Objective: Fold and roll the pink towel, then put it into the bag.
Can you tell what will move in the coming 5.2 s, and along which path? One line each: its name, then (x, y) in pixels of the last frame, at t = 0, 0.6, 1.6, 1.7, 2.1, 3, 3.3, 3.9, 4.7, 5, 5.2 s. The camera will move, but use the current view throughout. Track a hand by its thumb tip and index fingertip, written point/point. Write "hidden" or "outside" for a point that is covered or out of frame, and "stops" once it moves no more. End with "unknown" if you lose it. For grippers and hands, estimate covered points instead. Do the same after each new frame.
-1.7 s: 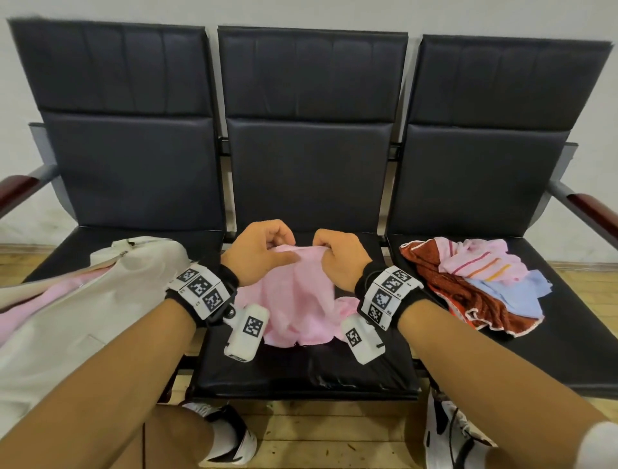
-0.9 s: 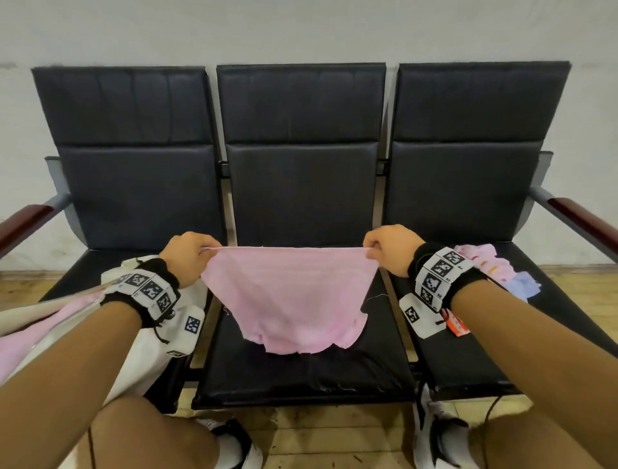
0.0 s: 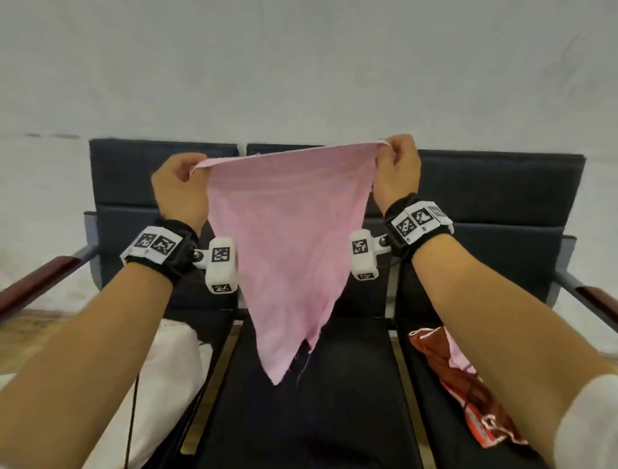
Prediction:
plain pink towel: (288, 237) (304, 339) (299, 401) (299, 404) (298, 401) (296, 396) (296, 402) stops
left hand: (203, 169)/(207, 160) (240, 309)/(245, 308) outside outside (229, 465)/(227, 463) outside outside/(247, 451) outside outside outside outside/(264, 460)
right hand: (385, 148)/(381, 150) (378, 307)/(377, 311) outside (380, 468)/outside outside outside outside/(355, 468) outside outside outside outside

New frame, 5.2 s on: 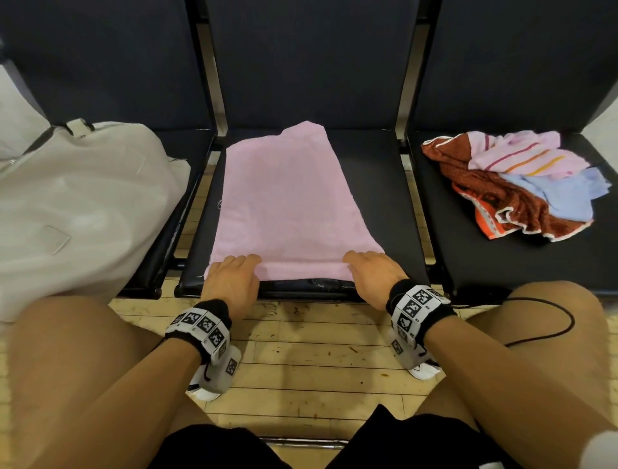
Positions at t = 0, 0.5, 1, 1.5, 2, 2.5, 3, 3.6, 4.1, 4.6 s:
plain pink towel: (289, 207) (289, 214) (292, 221) (294, 220) (298, 228) (297, 224) (302, 234) (300, 234) (301, 247) (303, 246)
left hand: (250, 273)/(259, 258) (271, 278)/(265, 277) (260, 273)/(262, 255) (270, 286)/(264, 276) (254, 276)/(257, 261) (266, 281)/(268, 271) (258, 277)/(261, 261) (258, 271)/(264, 256) (265, 271)/(264, 277) (265, 275)/(268, 262)
right hand: (358, 268)/(347, 262) (345, 280)/(339, 270) (353, 271)/(343, 262) (347, 287)/(338, 272) (358, 274)/(348, 264) (353, 274)/(343, 262) (365, 272)/(352, 265) (357, 268)/(345, 257) (355, 273)/(346, 270) (355, 265)/(343, 257)

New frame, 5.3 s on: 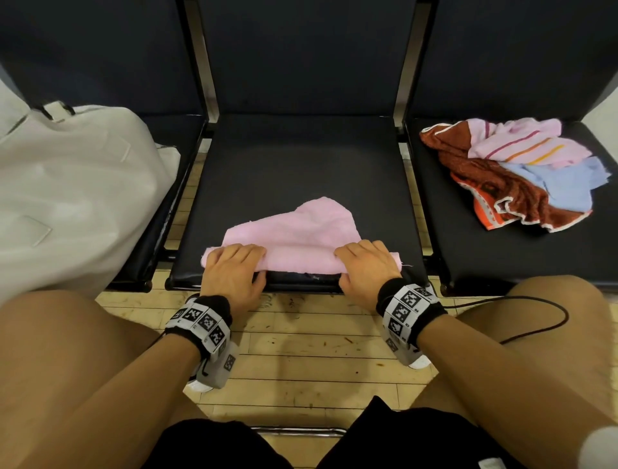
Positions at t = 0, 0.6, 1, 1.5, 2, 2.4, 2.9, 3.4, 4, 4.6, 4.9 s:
plain pink towel: (300, 244) (303, 247) (297, 248) (297, 260) (299, 250) (302, 246) (322, 180) (312, 250) (304, 250) (298, 248) (302, 245)
left hand: (263, 271)/(261, 254) (228, 261)/(237, 248) (255, 279)/(262, 254) (269, 281)/(259, 254) (252, 268)/(255, 247) (223, 258)/(232, 243) (226, 175)/(230, 160) (227, 267)/(243, 252) (221, 252)/(224, 236) (253, 249)/(246, 228) (255, 251)/(261, 232)
right hand: (342, 270)/(336, 254) (379, 262)/(371, 248) (352, 273)/(337, 246) (354, 258)/(349, 253) (350, 268)/(343, 242) (366, 257)/(370, 240) (415, 192)/(413, 160) (400, 266)/(388, 245) (374, 270)/(367, 242) (361, 256)/(348, 243) (353, 261)/(344, 241)

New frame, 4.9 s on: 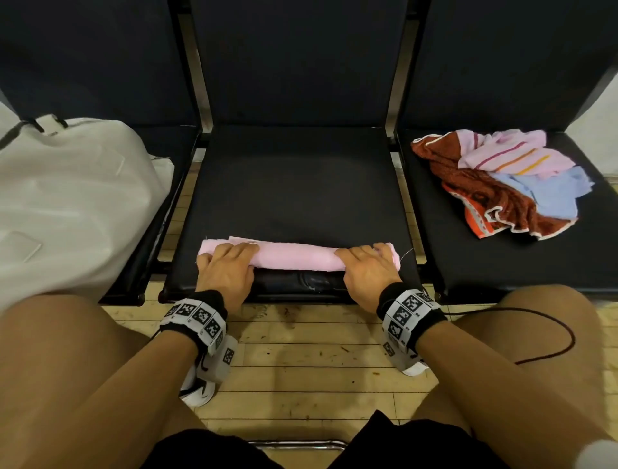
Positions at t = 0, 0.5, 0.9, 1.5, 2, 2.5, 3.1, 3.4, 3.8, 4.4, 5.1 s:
plain pink towel: (297, 255) (298, 262) (299, 261) (300, 278) (259, 232) (80, 108) outside outside outside outside outside
left hand: (250, 263)/(256, 243) (254, 261)/(255, 248) (261, 273)/(278, 242) (282, 293)/(270, 273) (250, 245)/(221, 238) (122, 157)/(91, 151) outside outside outside outside (284, 39)/(262, 4)
right hand: (348, 271)/(339, 251) (348, 264)/(342, 253) (352, 276)/(336, 256) (338, 286)/(333, 266) (298, 238)/(321, 227) (180, 106)/(217, 118) outside outside outside outside (299, 69)/(302, 26)

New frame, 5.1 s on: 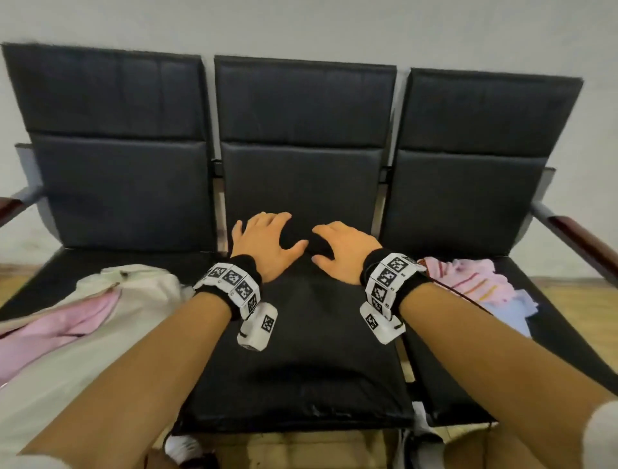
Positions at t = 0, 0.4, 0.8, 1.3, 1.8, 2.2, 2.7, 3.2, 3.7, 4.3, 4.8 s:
pink towel with red and orange stripes: (468, 279) (468, 279) (470, 281) (439, 271) (316, 270) (302, 275) (306, 276) (306, 256) (306, 203) (312, 312) (313, 335)
left hand: (304, 237)/(288, 211) (380, 259)/(364, 235) (392, 281)/(380, 259) (379, 281)/(370, 241) (307, 233)/(293, 232) (254, 219)/(252, 218) (222, 204)/(222, 207) (243, 164)/(242, 175) (225, 115)/(234, 116) (246, 343)/(237, 358) (240, 378)/(237, 379)
right hand: (313, 255)/(313, 225) (401, 296)/(404, 277) (439, 314)/(445, 296) (373, 269)/(368, 254) (329, 241)/(320, 224) (309, 237)/(328, 249) (371, 213)/(365, 222) (361, 177)/(367, 183) (390, 128)/(380, 111) (373, 353)/(372, 351) (381, 388)/(383, 384)

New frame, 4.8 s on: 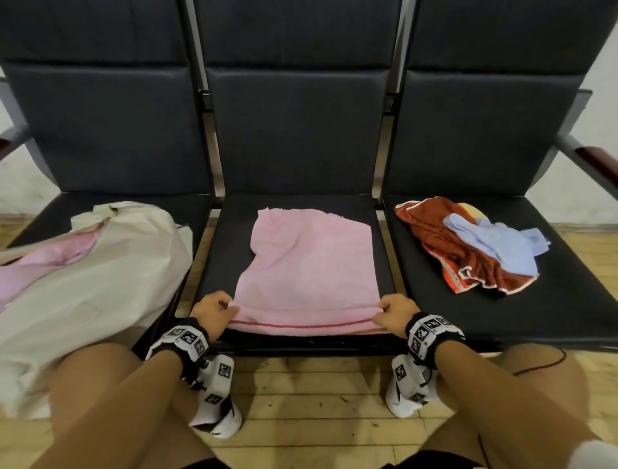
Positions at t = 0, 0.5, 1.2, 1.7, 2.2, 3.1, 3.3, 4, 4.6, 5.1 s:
pink towel with red and orange stripes: (309, 273) (311, 274) (312, 274) (310, 281) (309, 280) (306, 289) (305, 288) (304, 300) stops
left hand: (236, 310)/(232, 311) (276, 337)/(272, 318) (258, 321)/(265, 312) (259, 319)/(263, 303) (271, 330)/(277, 317) (281, 330)/(278, 321) (271, 336)/(274, 321) (270, 325)/(273, 323) (270, 323)/(270, 314) (281, 328)/(273, 321)
right hand: (375, 320)/(377, 316) (351, 340)/(347, 317) (363, 324)/(356, 322) (360, 323)/(357, 313) (360, 336)/(349, 324) (348, 334)/(343, 323) (354, 331)/(346, 322) (351, 331)/(344, 326) (356, 326)/(347, 319) (342, 336)/(341, 326)

